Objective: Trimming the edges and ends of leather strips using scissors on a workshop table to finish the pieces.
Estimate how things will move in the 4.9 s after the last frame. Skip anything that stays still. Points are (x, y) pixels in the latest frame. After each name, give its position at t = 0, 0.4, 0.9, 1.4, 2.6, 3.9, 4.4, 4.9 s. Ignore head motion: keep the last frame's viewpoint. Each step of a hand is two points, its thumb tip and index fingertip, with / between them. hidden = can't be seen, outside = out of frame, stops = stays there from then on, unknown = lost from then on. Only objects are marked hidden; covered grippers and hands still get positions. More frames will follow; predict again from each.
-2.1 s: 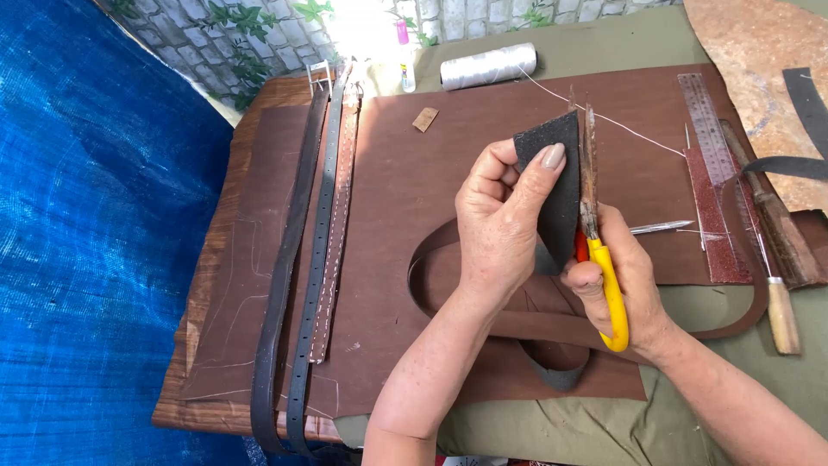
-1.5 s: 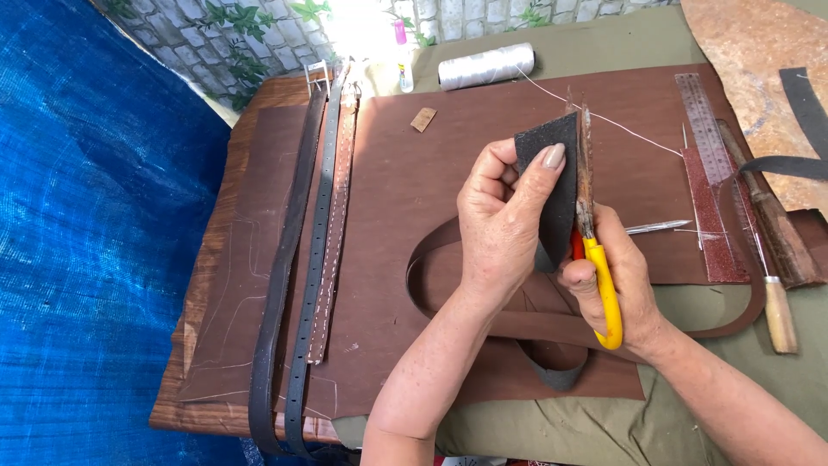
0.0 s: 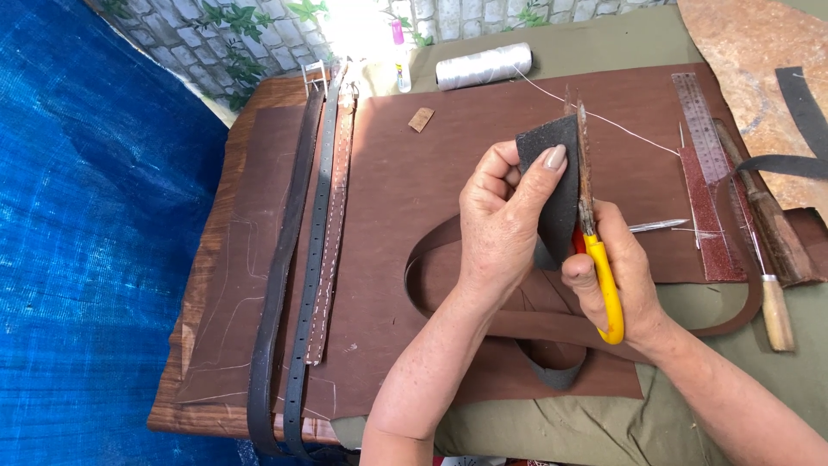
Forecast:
scissors with yellow and red handles: (590, 234) (590, 235) (594, 233) (595, 232) (590, 234) (616, 199) (632, 208) (637, 216)
brown leather strip with gray backing: (556, 214) (561, 218) (562, 217) (563, 217) (558, 215) (557, 192) (524, 206) (505, 225)
left hand: (558, 154)/(552, 148) (560, 154)/(554, 147) (559, 156)/(553, 149) (560, 157)/(554, 151) (559, 156)/(553, 152) (575, 126)/(574, 129) (550, 123)/(554, 121) (541, 140)/(540, 146)
right hand: (579, 252)/(572, 217) (568, 253)/(561, 225) (583, 256)/(564, 220) (587, 255)/(569, 218) (575, 255)/(566, 221) (588, 209)/(587, 193) (610, 247)/(597, 204) (637, 241)/(601, 222)

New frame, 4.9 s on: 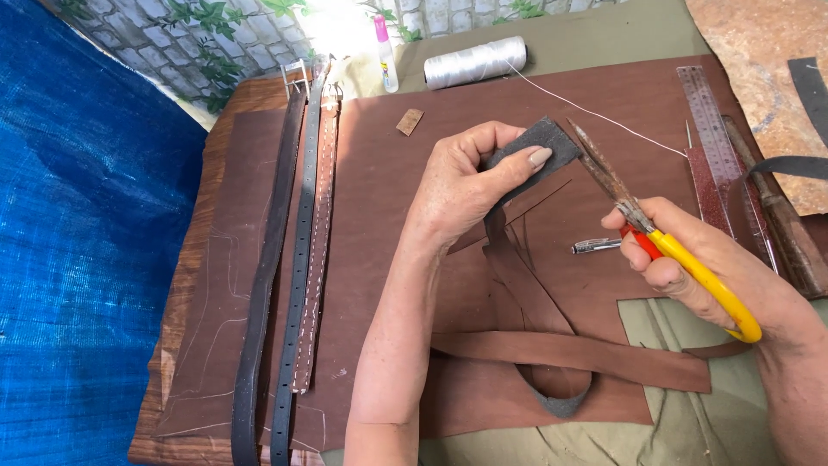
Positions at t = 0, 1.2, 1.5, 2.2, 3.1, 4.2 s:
scissors with yellow and red handles: (647, 229) (642, 232) (638, 234) (633, 233) stops
left hand: (541, 152)/(540, 158) (533, 151)/(532, 156) (537, 152)/(536, 161) (545, 157)/(545, 163) (545, 156)/(543, 165) (557, 163)/(550, 172)
right hand: (648, 259)/(606, 233) (639, 272)/(603, 227) (635, 273)/(598, 233) (621, 259)/(598, 237) (611, 256)/(599, 236) (613, 255)/(602, 238)

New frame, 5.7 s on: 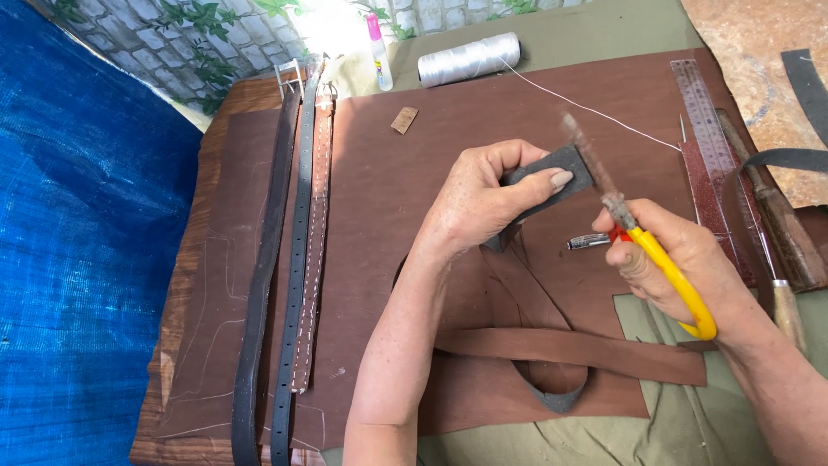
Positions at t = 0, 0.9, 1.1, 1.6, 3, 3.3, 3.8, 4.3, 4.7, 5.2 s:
scissors with yellow and red handles: (629, 227) (652, 179) (650, 177) (649, 173) (632, 245) (634, 246) (629, 246) (631, 244) (637, 237) (636, 245)
brown leather strip with gray backing: (505, 259) (496, 251) (500, 253) (518, 249) (567, 216) (583, 220) (585, 221) (585, 221) (523, 267) (510, 261)
left hand: (563, 176)/(553, 186) (534, 139)/(525, 91) (527, 128)/(509, 126) (589, 181)/(521, 111) (565, 153)/(563, 119) (582, 163)/(578, 137) (585, 164)/(578, 168) (585, 163)/(579, 166) (562, 164)/(571, 165) (542, 172)/(543, 187)
right hand: (608, 247)/(601, 238) (656, 201)/(661, 165) (655, 200)/(659, 164) (651, 197)/(651, 165) (609, 262)/(598, 222) (615, 282)/(603, 233) (609, 276)/(605, 241) (608, 277)/(606, 234) (623, 278)/(603, 210) (611, 283)/(598, 222)

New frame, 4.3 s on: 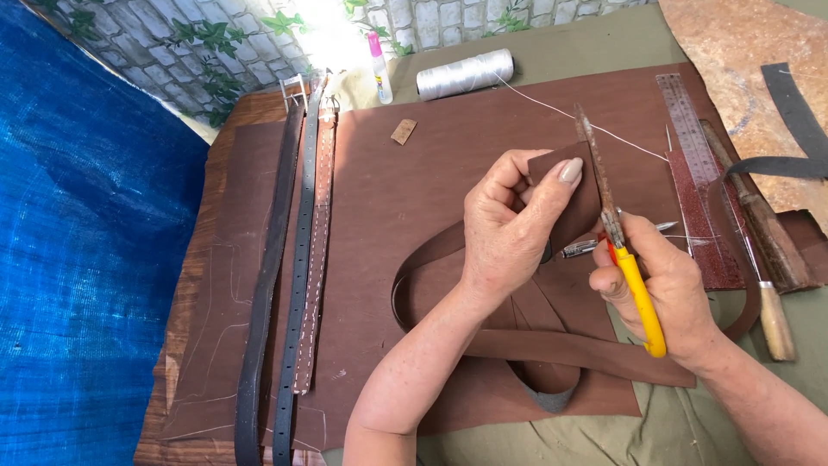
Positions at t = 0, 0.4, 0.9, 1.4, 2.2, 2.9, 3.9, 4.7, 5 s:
brown leather strip with gray backing: (571, 223) (513, 266) (502, 261) stops
left hand: (569, 168)/(564, 172) (548, 170)/(557, 171) (531, 178)/(532, 192) (538, 183)/(533, 198) (535, 187)/(528, 185) stops
right hand: (597, 278)/(595, 238) (610, 277)/(592, 215) (601, 284)/(588, 227) (606, 286)/(592, 227) (605, 290)/(590, 234) (614, 293)/(588, 234) (598, 289)/(587, 234) (615, 287)/(582, 245) (608, 274)/(592, 254)

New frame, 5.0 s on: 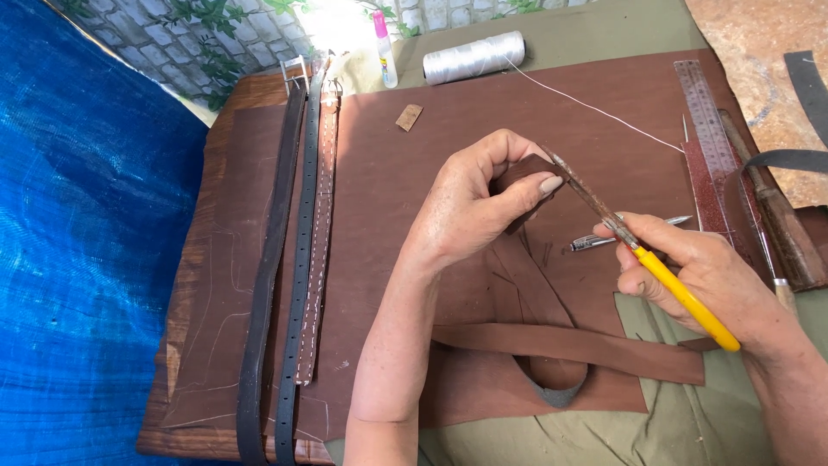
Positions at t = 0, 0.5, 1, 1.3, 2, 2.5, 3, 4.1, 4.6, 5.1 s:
scissors with yellow and red handles: (635, 247) (623, 208) (653, 222) stops
brown leather strip with gray backing: (515, 256) (513, 253) (540, 302) (637, 303) (604, 322) (646, 329) (671, 271) (616, 184) (608, 119) (666, 308)
long brown leather strip: (450, 335) (450, 335) (450, 335) (450, 335) (450, 335) (450, 335) (450, 335) (532, 321) (535, 296) (534, 275)
left hand: (552, 179)/(550, 175) (532, 163)/(555, 132) (621, 186)/(644, 171) (605, 181)/(626, 159) (559, 225)/(554, 222) (598, 362)/(612, 317) (620, 377)/(622, 321) (570, 184)/(577, 166) (535, 137)/(524, 150) (533, 105)/(537, 102)
right hand: (621, 268)/(604, 247) (599, 230)/(618, 189) (615, 259)/(636, 167) (753, 226)/(756, 210) (649, 386)/(651, 323) (709, 359)/(696, 340) (748, 260)/(761, 192) (601, 173)/(586, 141) (666, 113)/(675, 92) (699, 193)/(719, 175)

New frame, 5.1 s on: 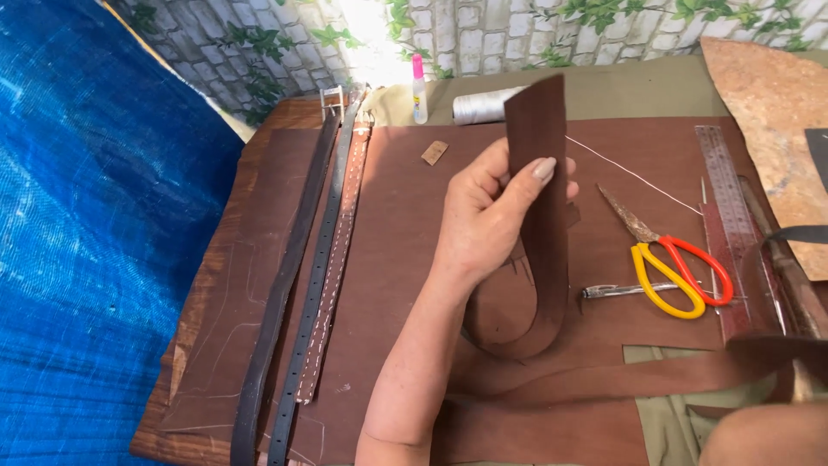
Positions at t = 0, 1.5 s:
brown leather strip with gray backing: (673, 373) (635, 279)
long brown leather strip: (543, 324) (554, 345)
left hand: (554, 164)/(559, 161) (598, 206)/(598, 189)
right hand: (711, 263)/(731, 249) (642, 193)/(683, 182)

